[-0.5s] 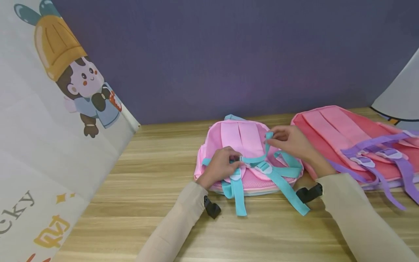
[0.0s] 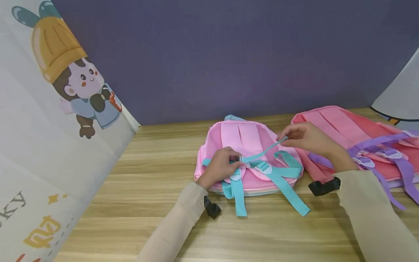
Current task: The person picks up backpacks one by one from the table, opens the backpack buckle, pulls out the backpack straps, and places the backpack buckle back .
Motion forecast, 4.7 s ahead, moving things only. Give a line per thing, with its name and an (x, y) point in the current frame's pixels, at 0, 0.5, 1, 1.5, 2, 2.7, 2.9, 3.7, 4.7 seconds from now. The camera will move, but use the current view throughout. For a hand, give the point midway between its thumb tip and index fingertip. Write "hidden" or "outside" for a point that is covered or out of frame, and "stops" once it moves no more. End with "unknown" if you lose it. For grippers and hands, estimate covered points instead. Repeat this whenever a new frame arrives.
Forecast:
teal backpack strap: (263, 154) (264, 157) (264, 158) (264, 158) (253, 160) stops
small white strap slider buckle: (241, 159) (241, 159) (241, 159) (241, 159) (242, 158) (243, 157) (244, 157) (250, 157) (259, 156)
right hand: (283, 143) (293, 153) (294, 158) (287, 151) (257, 153) (245, 160) (246, 161) (252, 159) (262, 158)

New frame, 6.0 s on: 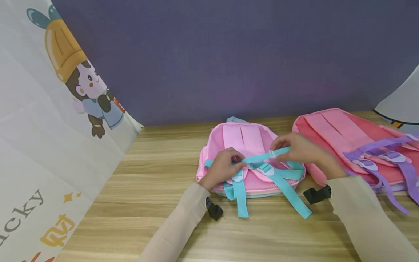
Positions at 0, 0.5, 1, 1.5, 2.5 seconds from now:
small white strap slider buckle: (272, 154) (278, 153) (282, 153) (286, 154) (290, 156)
right hand: (275, 157) (281, 156) (286, 156) (290, 157) (294, 160)

